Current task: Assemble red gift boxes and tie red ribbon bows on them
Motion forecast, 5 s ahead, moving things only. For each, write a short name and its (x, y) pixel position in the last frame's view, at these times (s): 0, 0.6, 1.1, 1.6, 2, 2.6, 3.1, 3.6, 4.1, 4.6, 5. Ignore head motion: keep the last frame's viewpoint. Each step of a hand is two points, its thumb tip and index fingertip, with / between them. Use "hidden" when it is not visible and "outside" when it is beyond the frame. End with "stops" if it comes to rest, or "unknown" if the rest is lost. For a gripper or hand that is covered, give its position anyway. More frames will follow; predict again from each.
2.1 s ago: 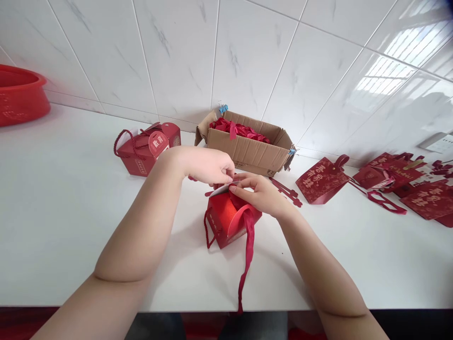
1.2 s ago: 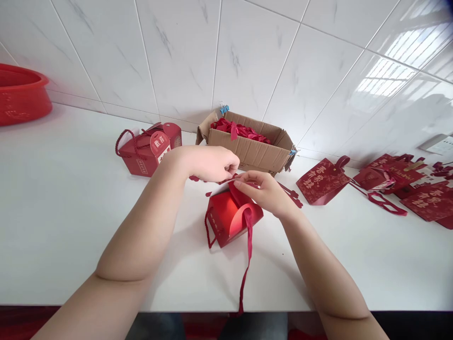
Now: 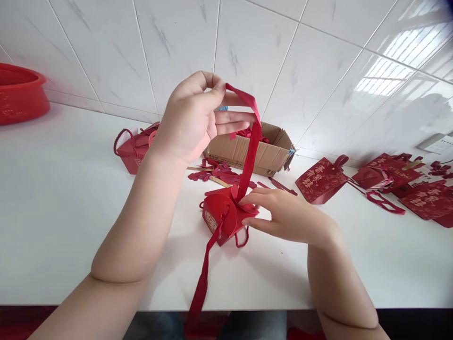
red gift box with rope handles: (228, 214) (230, 220) (231, 218) (231, 218) (231, 218) (231, 218) (231, 230) (226, 240) (232, 241) (228, 239) (230, 234)
red satin ribbon: (243, 189) (256, 161) (276, 188) (298, 181) (297, 182) (297, 179) (295, 207) (297, 201) (311, 211) (288, 186) (285, 172)
left hand: (234, 89)/(227, 93) (217, 59)/(219, 64) (262, 103)/(262, 111) (207, 292)/(205, 290) (182, 307)/(198, 292) (169, 309)/(190, 323) (210, 24)/(205, 11) (308, 45)/(304, 41) (341, 35)/(327, 32) (277, 135)/(267, 128) (263, 177)/(247, 189)
right hand: (246, 218)/(242, 216) (249, 230)/(252, 232) (288, 168)/(291, 161) (375, 129)/(324, 158) (348, 136)/(339, 138) (336, 143)/(323, 147) (385, 129)/(363, 139) (350, 100)/(330, 101) (367, 110)/(344, 115) (315, 119)/(296, 124) (312, 113)/(293, 131)

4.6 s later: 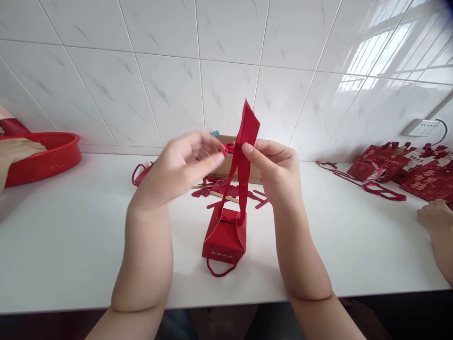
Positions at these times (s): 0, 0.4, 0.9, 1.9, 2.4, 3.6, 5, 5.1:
red gift box with rope handles: (225, 236) (227, 232) (217, 229) (220, 230) (219, 229) (228, 238) (225, 234) (224, 234)
red satin ribbon: (243, 184) (241, 176) (232, 187) (238, 183) (238, 182) (242, 189) (234, 175) (234, 175)
left hand: (230, 156)/(227, 152) (233, 182)/(223, 191) unknown
right hand: (244, 146)/(238, 148) (242, 143)/(239, 152) (241, 147)/(238, 149) (250, 139)/(250, 139) (253, 137)/(254, 137) (257, 136)/(259, 137) (241, 145)/(237, 146) (243, 144)/(238, 146)

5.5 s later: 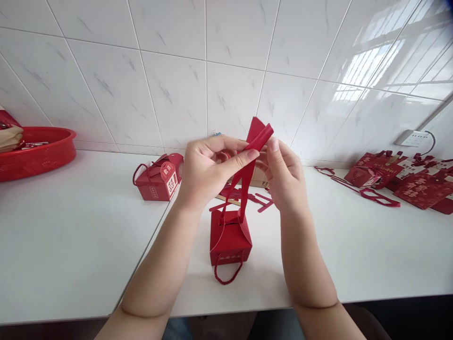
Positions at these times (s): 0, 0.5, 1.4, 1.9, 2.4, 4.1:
red satin ribbon: (246, 178) (245, 168) (245, 176) (243, 179) (237, 193) (238, 211)
left hand: (260, 153)/(255, 150) (257, 157)/(243, 139) (244, 188)/(245, 199) (231, 204)/(222, 213) (235, 203)/(223, 201) (165, 189)/(147, 205)
right hand: (267, 145)/(245, 144) (237, 170)/(234, 176) (247, 158)/(248, 180) (249, 171)/(256, 187) (246, 193)/(247, 201) (295, 221)/(304, 230)

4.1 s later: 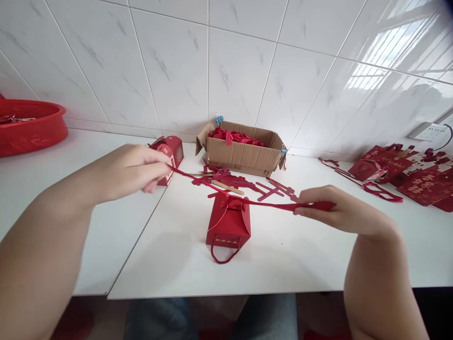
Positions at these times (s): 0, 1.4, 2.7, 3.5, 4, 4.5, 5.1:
red gift box with rope handles: (229, 222) (238, 216) (237, 217) (239, 217) stops
red satin ribbon: (237, 199) (239, 204) (239, 207) (240, 208) (242, 209) (247, 206) (248, 202)
left hand: (159, 173)/(139, 189) (233, 211)/(236, 201) (226, 204)/(220, 205) (225, 202)/(218, 212) (224, 202)/(213, 213) (230, 198)/(225, 193) (245, 191)/(244, 200)
right hand: (297, 212)/(306, 222) (244, 221)/(243, 199) (252, 210)/(263, 217) (256, 209)/(264, 218) (259, 199)/(264, 222) (265, 211)/(251, 207) (256, 202)/(254, 207)

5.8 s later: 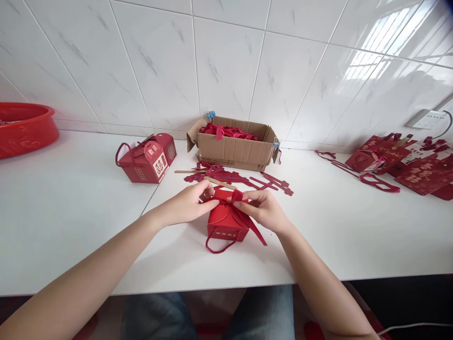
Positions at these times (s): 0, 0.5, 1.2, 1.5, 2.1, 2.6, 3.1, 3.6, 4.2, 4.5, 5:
red gift box with rope handles: (229, 216) (233, 224) (227, 216) (225, 219) (224, 221) (225, 224) (219, 219) (219, 219) (221, 225) (223, 230) (222, 230)
red satin ribbon: (234, 199) (235, 199) (235, 195) (232, 196) (229, 198) (229, 201) (230, 197) (226, 198) (227, 206) (229, 209) (226, 214)
left hand: (219, 201)/(212, 200) (233, 199)/(244, 200) (232, 189)/(231, 188) (228, 196)/(226, 199) (227, 200)/(224, 199) (228, 202)/(228, 201) (226, 202)/(225, 201) (221, 196)/(222, 199) (225, 205)/(227, 208) (225, 210)/(227, 214) (217, 207)/(218, 211)
right hand: (234, 202)/(231, 207) (236, 207)/(236, 215) (231, 195)/(233, 205) (230, 197)/(242, 190) (227, 205)/(226, 203) (228, 205)/(228, 213) (229, 199)/(225, 203) (238, 198)/(238, 194) (246, 198)/(242, 187) (234, 209)/(234, 206) (243, 214)/(235, 213)

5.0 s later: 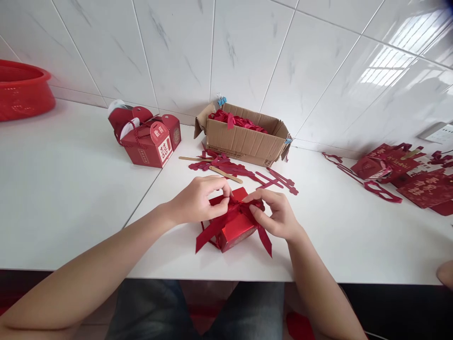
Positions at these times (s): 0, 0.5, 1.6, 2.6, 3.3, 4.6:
red satin ribbon: (235, 207) (238, 206) (237, 204) (232, 204) (232, 207) (226, 210)
left hand: (226, 198)/(226, 202) (231, 201)/(237, 199) (226, 199)/(230, 200) (235, 189)/(220, 202) (235, 195)/(221, 203) (232, 192)/(217, 202)
right hand: (252, 208)/(244, 206) (246, 208)/(248, 208) (252, 201)/(244, 191) (252, 206)/(235, 201) (256, 214)/(234, 210) (251, 222)/(223, 216)

